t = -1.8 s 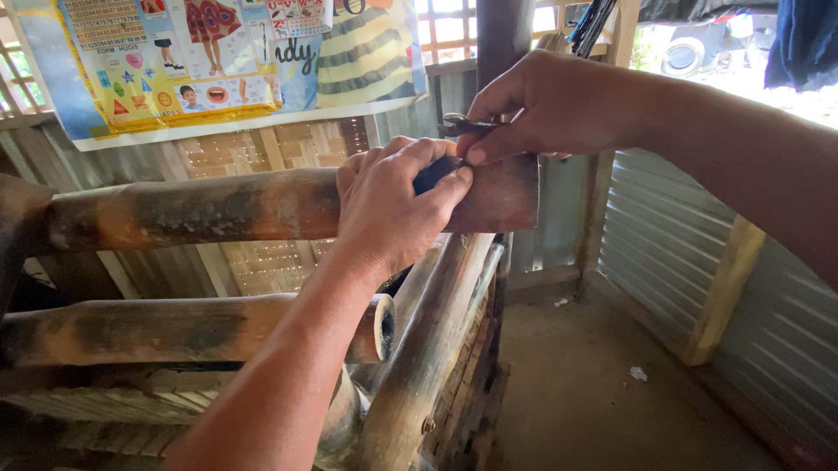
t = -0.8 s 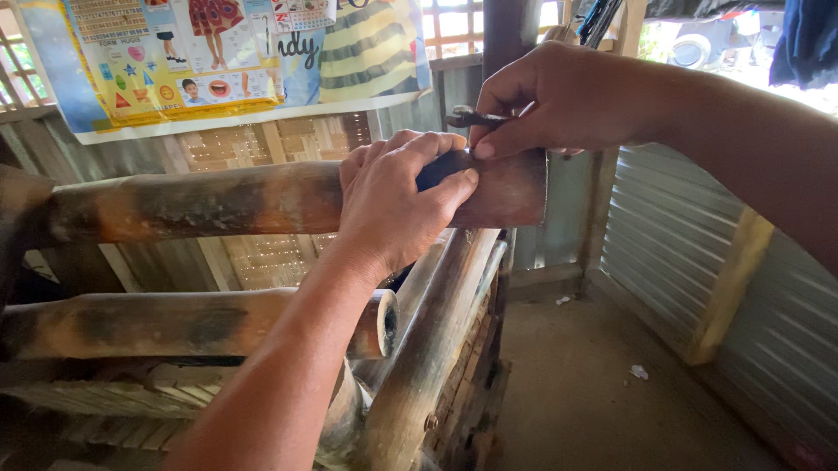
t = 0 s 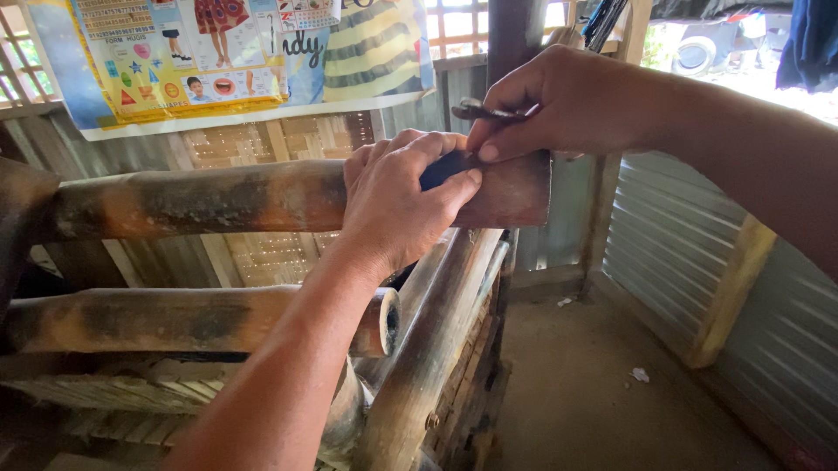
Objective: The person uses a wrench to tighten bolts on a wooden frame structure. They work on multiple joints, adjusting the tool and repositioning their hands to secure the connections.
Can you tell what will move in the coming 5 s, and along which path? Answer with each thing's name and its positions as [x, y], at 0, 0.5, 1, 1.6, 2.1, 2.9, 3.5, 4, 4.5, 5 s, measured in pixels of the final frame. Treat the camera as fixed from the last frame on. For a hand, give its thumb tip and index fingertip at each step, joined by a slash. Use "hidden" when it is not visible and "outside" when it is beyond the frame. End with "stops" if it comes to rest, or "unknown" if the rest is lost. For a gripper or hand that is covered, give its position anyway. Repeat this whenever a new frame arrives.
metal open-end wrench: [495, 115] [494, 110] [510, 99] [514, 126] [513, 150] [500, 182] [513, 210] [561, 130] [523, 115] [506, 131]
left hand: [478, 177]/[463, 145] [477, 179]/[466, 146] [481, 173]/[467, 144] [480, 161]/[467, 157] [472, 155]/[467, 150] [470, 154]/[472, 141] [486, 156]/[481, 139] [487, 150]/[476, 147] [476, 164]/[462, 150] [473, 156]/[462, 155]
right hand: [483, 157]/[490, 149] [478, 165]/[501, 145] [542, 108]/[544, 111] [527, 115]/[549, 121] [524, 151]/[532, 155] [519, 198]/[523, 197] [528, 232]/[516, 247] [600, 150]/[583, 159] [544, 106]/[553, 113] [515, 113]/[530, 125]

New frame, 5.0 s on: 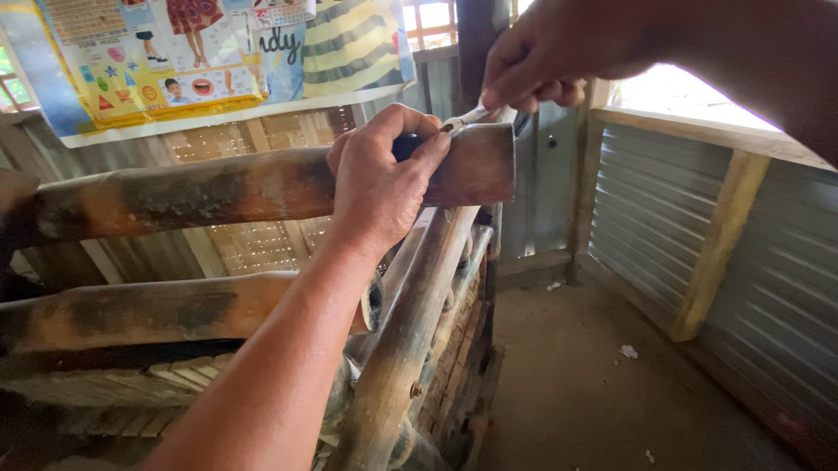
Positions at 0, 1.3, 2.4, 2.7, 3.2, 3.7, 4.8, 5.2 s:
metal open-end wrench: [477, 114] [494, 115] [470, 157] [422, 162] [359, 154] [489, 79] [438, 172] [458, 158]
left hand: [445, 138]/[436, 138] [442, 137]/[441, 133] [430, 139]/[436, 128] [342, 85]/[351, 73] [346, 114]/[360, 121] [464, 148]/[436, 102] [417, 116]/[434, 118] [417, 133]/[432, 128]
right hand: [483, 96]/[499, 108] [521, 98]/[534, 120] [482, 181]/[479, 190] [390, 145]/[370, 179] [314, 157]/[295, 183] [518, 44]/[529, 73] [407, 196]/[390, 224] [455, 207]/[430, 222]

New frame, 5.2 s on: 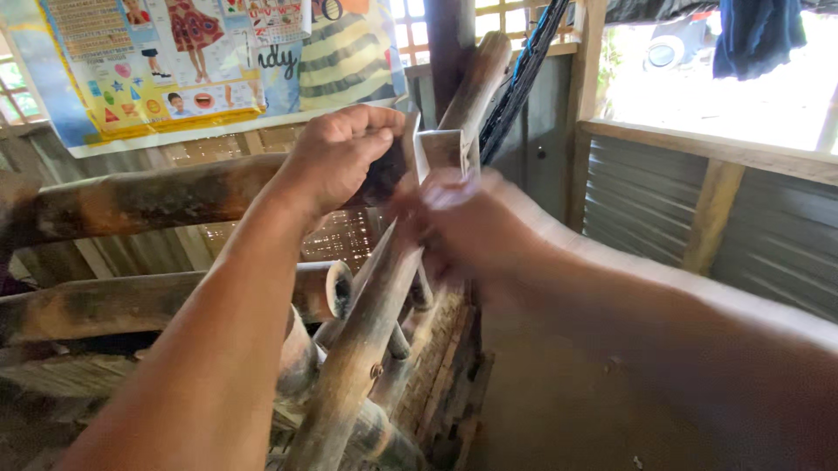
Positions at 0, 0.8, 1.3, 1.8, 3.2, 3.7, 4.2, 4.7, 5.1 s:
metal open-end wrench: [412, 157] [447, 116] [411, 172] [381, 180] [363, 232] [483, 90] [460, 111] [455, 130] [412, 176]
left hand: [383, 136]/[400, 132] [413, 147]/[407, 125] [397, 144]/[410, 128] [408, 151]/[412, 135] [406, 146]/[422, 138] [402, 158]/[418, 128] [429, 155]/[416, 140] [417, 151]/[418, 135] [399, 138]/[424, 132]
right hand: [409, 201]/[389, 216] [455, 106]/[472, 131] [415, 191]/[402, 228] [350, 199]/[325, 220] [357, 288]/[343, 306] [522, 52]/[543, 91] [484, 80]/[513, 112] [478, 110]/[520, 145] [394, 198]/[379, 218]

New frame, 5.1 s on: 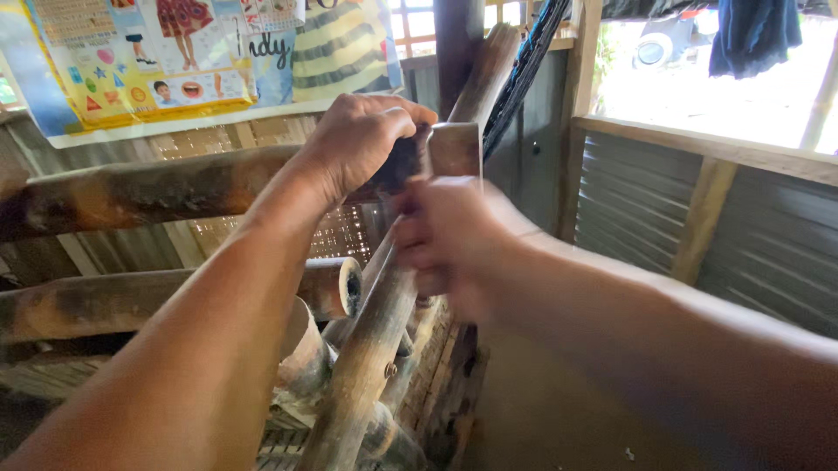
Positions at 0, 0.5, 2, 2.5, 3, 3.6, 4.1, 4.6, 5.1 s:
metal open-end wrench: [423, 164] [413, 174] [450, 114] [453, 141] [447, 134] [426, 154] [445, 136] [462, 120] [464, 114]
left hand: [408, 126]/[431, 121] [393, 143]/[419, 132] [428, 137]/[422, 123] [418, 145]/[421, 123] [422, 204]/[399, 125] [414, 184]/[407, 123] [425, 187]/[403, 132] [427, 164]/[416, 127] [425, 127]/[411, 124]
right hand: [405, 185]/[390, 205] [395, 202]/[381, 228] [465, 94]/[484, 123] [468, 138]/[506, 187] [468, 136]/[485, 170] [409, 166]/[399, 199] [442, 182]/[439, 194] [481, 104]/[496, 139] [483, 104]/[497, 136]

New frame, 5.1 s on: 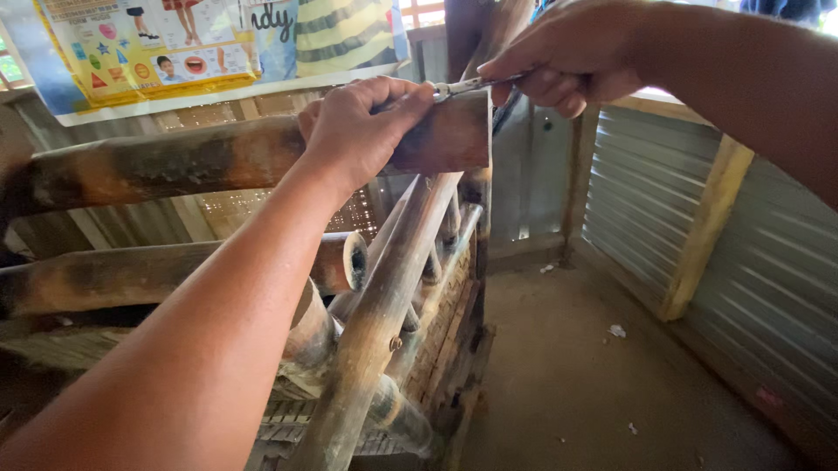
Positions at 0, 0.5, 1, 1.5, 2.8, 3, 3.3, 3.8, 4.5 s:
metal open-end wrench: [471, 84] [445, 77] [441, 90] [447, 92] hidden hidden hidden hidden hidden
left hand: [430, 97]/[415, 95] [420, 90]/[413, 92] [418, 96]/[410, 100] [432, 87]/[415, 95] [447, 140]/[415, 94] stops
right hand: [492, 72]/[506, 107] [450, 62]/[481, 66] [458, 90]/[476, 69] [461, 95]/[500, 79] [515, 20]/[546, 46] [523, 36]/[535, 58] [526, 46]/[550, 44] [520, 39]/[542, 41] [517, 33]/[510, 37]

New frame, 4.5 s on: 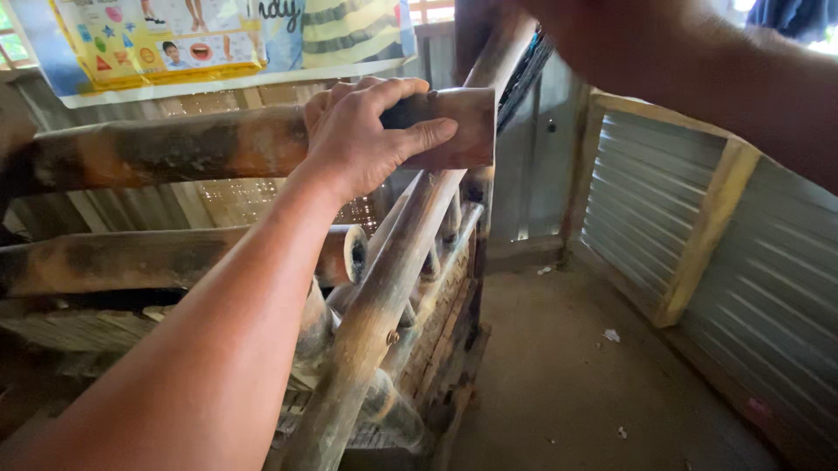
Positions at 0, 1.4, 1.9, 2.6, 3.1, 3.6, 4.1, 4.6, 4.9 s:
metal open-end wrench: hidden [496, 46] [506, 73] [453, 115] [447, 116] [447, 112] [438, 228] [375, 358] [368, 386]
left hand: [457, 134]/[423, 87] [455, 114]/[427, 85] [425, 90]/[436, 88] [408, 87]/[420, 90] [444, 74]/[440, 96] [441, 75]/[440, 93] [303, 127]/[317, 114] [249, 364]/[257, 346] [299, 334]/[287, 340]
right hand: [532, 30]/[524, 34] [536, 49]/[532, 59] [536, 79]/[521, 120] [462, 133]/[447, 159] [451, 133]/[448, 150] [450, 124]/[440, 151] [445, 245]/[428, 269] [389, 380]/[386, 407] [383, 404]/[397, 431]

